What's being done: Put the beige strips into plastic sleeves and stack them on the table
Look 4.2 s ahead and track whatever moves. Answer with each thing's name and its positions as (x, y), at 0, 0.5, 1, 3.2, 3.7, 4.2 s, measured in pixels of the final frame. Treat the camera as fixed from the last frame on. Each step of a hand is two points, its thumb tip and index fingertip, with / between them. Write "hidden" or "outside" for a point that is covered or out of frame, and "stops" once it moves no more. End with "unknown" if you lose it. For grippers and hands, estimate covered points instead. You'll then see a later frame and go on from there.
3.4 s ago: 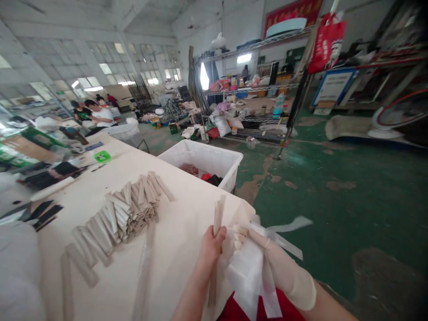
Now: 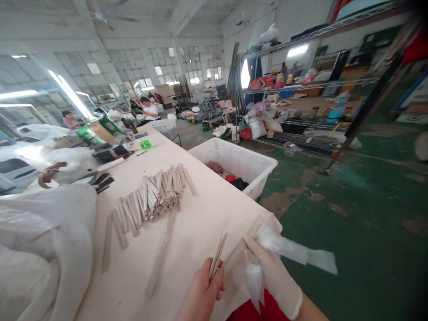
bunch of clear plastic sleeves: (261, 263) (245, 270) (247, 274) hidden hidden (242, 270)
beige strip: (242, 246) (234, 247) (199, 238) (183, 243) stops
beige strip: (219, 256) (214, 254) (182, 250) (226, 276) (232, 252) (230, 247)
beige strip: (215, 259) (210, 256) (179, 252) (212, 251) (211, 265) (211, 265)
left hand: (226, 263)/(226, 266) (213, 264)/(212, 273) (187, 257)/(187, 262) (224, 262)/(232, 280) (224, 270)/(220, 285) (222, 272)/(216, 288)
right hand: (239, 246)/(234, 246) (238, 237)/(232, 248) (239, 236)/(235, 243) unknown

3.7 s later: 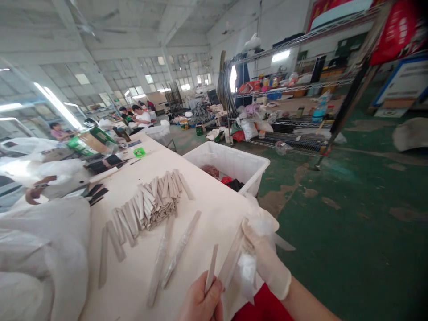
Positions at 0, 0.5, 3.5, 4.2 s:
bunch of clear plastic sleeves: hidden (243, 272) hidden (237, 283)
beige strip: (232, 255) (229, 250) (172, 250) (172, 250)
beige strip: (211, 269) (212, 269) (229, 242) (224, 250)
left hand: (224, 273)/(222, 290) (223, 276)/(219, 293) (214, 271)/(213, 260) (208, 275)/(210, 290)

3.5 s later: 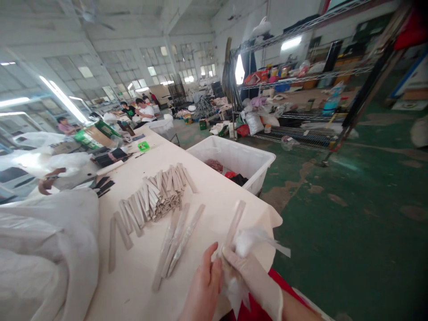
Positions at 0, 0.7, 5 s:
beige strip: (231, 234) (226, 242) hidden
left hand: (216, 261)/(215, 251) (210, 264)/(212, 278) (184, 269)/(184, 269)

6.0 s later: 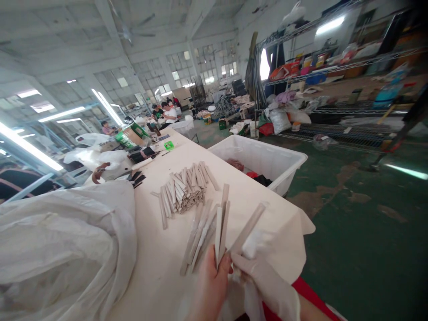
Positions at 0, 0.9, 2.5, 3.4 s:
beige strip: (245, 233) (214, 225) stops
beige strip: (224, 234) hidden (245, 249) (247, 241)
beige strip: (223, 218) hidden (240, 235) (233, 231)
beige strip: (218, 237) (199, 225) (232, 250) (224, 249)
left hand: (224, 257)/(223, 261) (203, 243)/(201, 251) (240, 268)/(236, 282) (234, 268)/(228, 274)

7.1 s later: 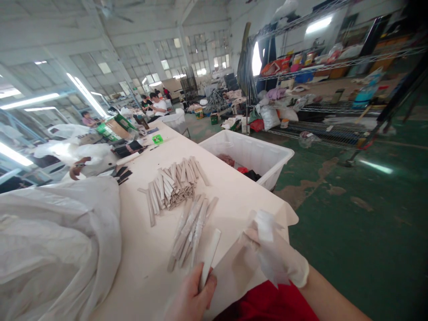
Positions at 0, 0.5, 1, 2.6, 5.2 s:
bunch of clear plastic sleeves: (266, 245) (244, 271) (248, 261) hidden hidden
beige strip: (230, 257) (239, 242) hidden hidden hidden
beige strip: (209, 259) (214, 248) hidden (228, 231) (233, 244)
left hand: (218, 271)/(213, 283) (218, 261)/(215, 271) unknown
right hand: (243, 233)/(244, 231) (232, 237)/(227, 242) (239, 229)/(231, 227) unknown

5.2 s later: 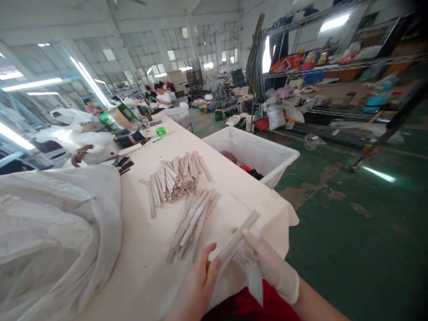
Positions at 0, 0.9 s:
beige strip: (234, 240) (198, 214)
left hand: (218, 256)/(217, 245) (197, 222)/(198, 219)

